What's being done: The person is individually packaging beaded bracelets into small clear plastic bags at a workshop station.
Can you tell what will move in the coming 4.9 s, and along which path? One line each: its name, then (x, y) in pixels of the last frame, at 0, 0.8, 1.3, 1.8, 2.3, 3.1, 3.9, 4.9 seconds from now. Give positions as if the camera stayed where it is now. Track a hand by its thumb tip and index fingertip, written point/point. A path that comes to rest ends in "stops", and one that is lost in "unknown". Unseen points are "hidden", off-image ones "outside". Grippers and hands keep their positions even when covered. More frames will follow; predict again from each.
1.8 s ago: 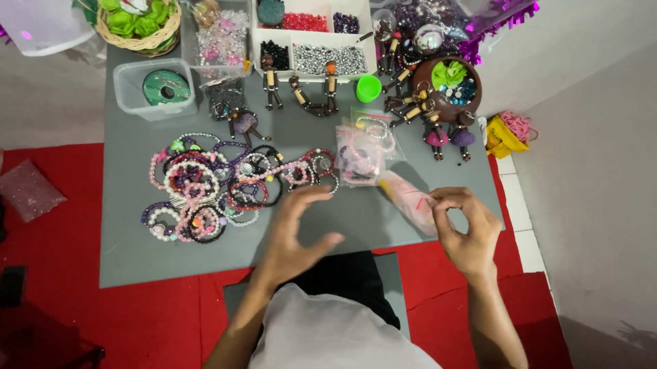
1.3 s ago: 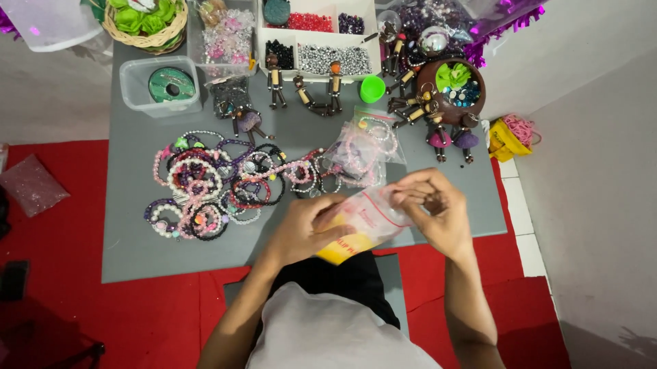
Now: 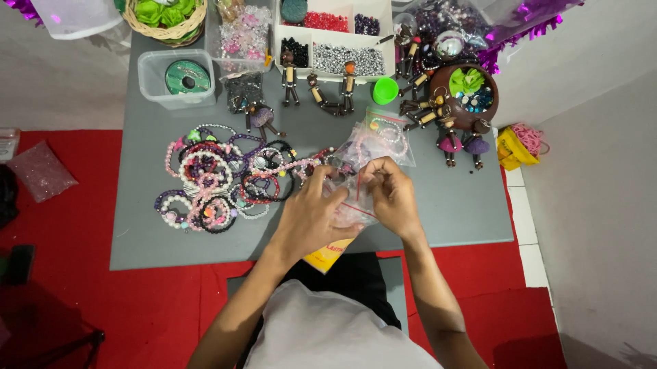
yellow and white pack of zip bags: (337, 234) (329, 235) (407, 230) (440, 219) stops
small clear zip bag: (361, 190) (402, 250) (460, 266) (467, 238) (473, 216) (323, 176) (330, 179) (328, 178)
left hand: (358, 229)/(343, 198) (346, 221)/(321, 206) (312, 214)/(299, 174) (261, 198)/(247, 172) (264, 194)/(268, 181) (344, 220)/(339, 203) (338, 219)/(339, 208) (334, 215)/(340, 207)
right hand: (368, 175)/(367, 177) (359, 222)/(359, 192) (434, 212)/(425, 204) (459, 190)/(467, 184) (492, 199)/(485, 196) (353, 197)/(353, 203) (341, 207)/(344, 214) (341, 206)/(344, 213)

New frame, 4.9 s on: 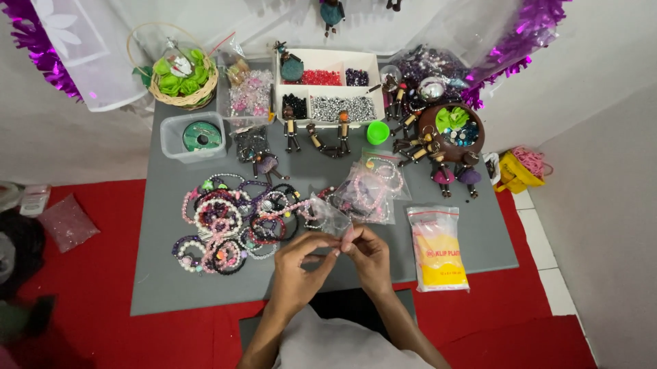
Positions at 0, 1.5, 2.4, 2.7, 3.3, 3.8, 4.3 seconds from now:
small clear zip bag: (328, 216) (337, 222) (351, 210) (345, 218) (340, 245) (336, 248) (333, 255)
left hand: (335, 251)/(340, 243) (299, 216)/(293, 214) (294, 203)/(294, 203) (330, 213)/(329, 205) (321, 217)/(331, 213) (329, 229)/(332, 219) (326, 232)/(328, 223)
right hand: (342, 242)/(346, 248) (348, 229)/(345, 219) (368, 194)/(365, 199) (354, 202)/(354, 206) (348, 209)/(347, 213) (340, 222)/(343, 225) (350, 232)/(349, 233)

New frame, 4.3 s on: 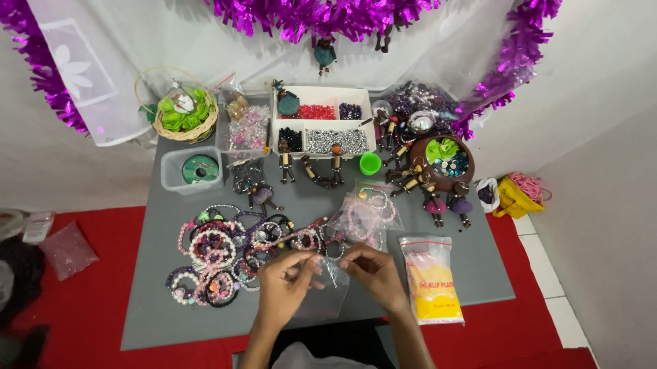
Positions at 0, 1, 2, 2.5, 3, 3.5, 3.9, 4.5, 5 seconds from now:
small clear zip bag: (324, 287) (340, 281) (333, 253) (322, 246) (331, 287) (309, 292) (214, 280) (221, 289) (219, 294)
tangled pink bead bracelets: (298, 239) (298, 239) (298, 239) (298, 239) (298, 239) (298, 239) (298, 239) (296, 228) (302, 214)
left hand: (318, 264)/(319, 254) (308, 278)/(309, 265) (326, 282)/(325, 281) (331, 279)/(330, 280) (347, 317)/(336, 262) (327, 313)/(311, 266) (229, 281)/(213, 250) (217, 286)/(227, 250) (212, 289)/(223, 253)
right hand: (342, 264)/(341, 265) (360, 271)/(365, 268) (342, 279)/(335, 275) (340, 271)/(345, 267) (333, 279)/(329, 272) (325, 279)/(320, 272) (326, 238)/(318, 229) (307, 220)/(309, 219) (320, 199)/(317, 194)

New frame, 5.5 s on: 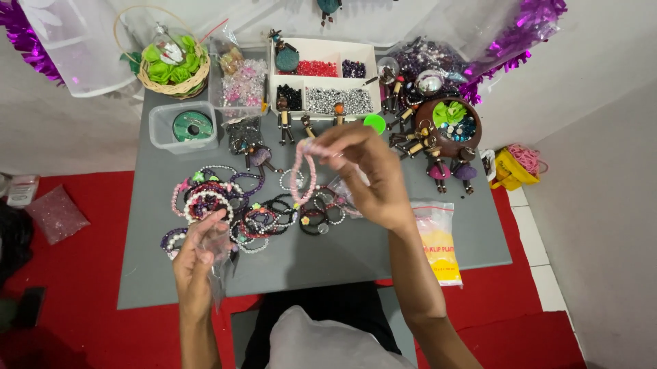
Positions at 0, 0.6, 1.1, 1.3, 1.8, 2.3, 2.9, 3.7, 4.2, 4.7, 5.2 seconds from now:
small clear zip bag: (216, 256) (217, 255) (204, 256) (207, 254) (229, 240) (283, 216) (294, 217) (297, 216) (295, 220) (310, 215) (321, 197)
tangled pink bead bracelets: (306, 168) (311, 194) (287, 202) stops
small white bead bracelet: (293, 181) (293, 181) (293, 181) (294, 179) (306, 168) (328, 194) (315, 201) (315, 203) (303, 217) (310, 213) (311, 210)
left hand: (207, 251)/(218, 217) (219, 255)/(219, 219) (202, 253)/(204, 216) (207, 254)/(208, 217) (253, 247)/(233, 209) (310, 234)/(277, 187) (317, 226)/(288, 187) (317, 221)/(291, 189) (310, 224)/(293, 194) (304, 236)/(277, 191) (295, 223)/(293, 217)
right hand: (335, 157)/(330, 152) (307, 163)/(306, 161) (283, 177)/(267, 159) (306, 177)/(294, 173) (314, 171)/(304, 170) (335, 194)/(316, 184) (313, 200)/(309, 190) (309, 205)/(304, 192) (305, 230)/(308, 190) (322, 215)/(325, 211) (353, 193)/(353, 196)

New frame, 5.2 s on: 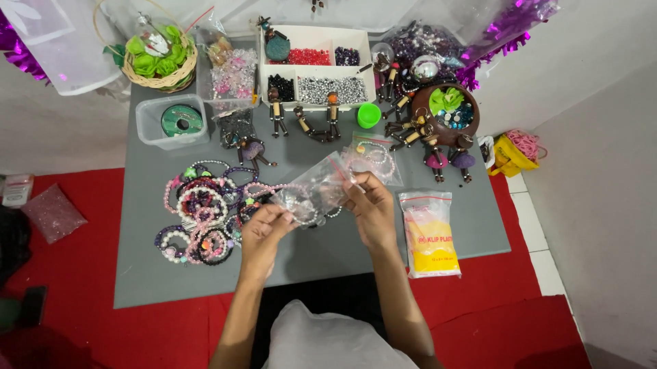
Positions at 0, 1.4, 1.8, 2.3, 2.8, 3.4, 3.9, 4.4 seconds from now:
small clear zip bag: (315, 190) (305, 207) (312, 205) (325, 220) (319, 226) stops
small white bead bracelet: (299, 206) (291, 221) (299, 216) (326, 226) hidden hidden hidden (313, 227)
left hand: (289, 217)/(287, 211) (306, 220)/(288, 208) (309, 227)/(286, 202) (317, 216)/(316, 211) (314, 220)/(316, 221) (312, 221)/(314, 220) (305, 220)/(308, 220) (300, 217)/(304, 218)
right hand: (347, 186)/(348, 188) (334, 200)/(339, 182) (342, 192)/(341, 189) (337, 219)/(333, 213) (322, 223)/(318, 212) (320, 221)/(317, 223) (314, 223)/(312, 221) (321, 219)/(320, 220)

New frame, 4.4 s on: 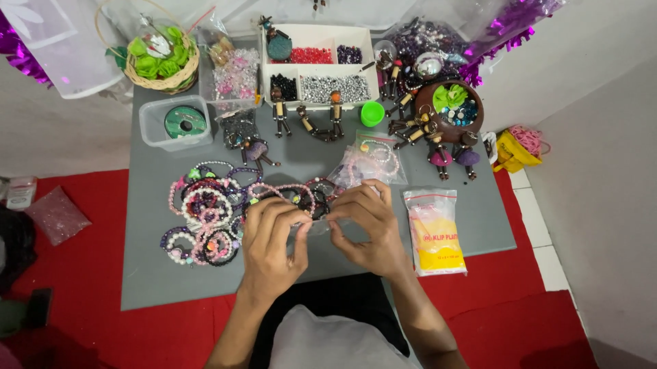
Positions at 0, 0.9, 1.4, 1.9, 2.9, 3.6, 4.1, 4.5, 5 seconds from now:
small clear zip bag: (320, 224) (316, 222) (316, 221) (316, 220) (325, 212) (345, 209) (318, 203) (314, 208) (331, 194)
small white bead bracelet: (319, 228) (315, 224) (314, 223) (314, 222) (323, 217) (317, 221) (301, 212) (306, 214) (320, 200)
left hand: (306, 218)/(311, 218) (294, 215)/(298, 216) (288, 215)/(293, 216) (288, 216)/(294, 217) (302, 217)/(294, 208) (322, 230)/(318, 212) (295, 228)/(280, 202) (292, 236)/(275, 198) (289, 226)/(280, 197)
right hand: (327, 219)/(326, 220) (335, 213)/(335, 215) (342, 214)/(343, 215) (345, 210)/(343, 212) (348, 195)/(339, 195) (407, 192)/(391, 166) (340, 217)/(351, 182) (334, 221)/(332, 210) (355, 195)/(351, 188)

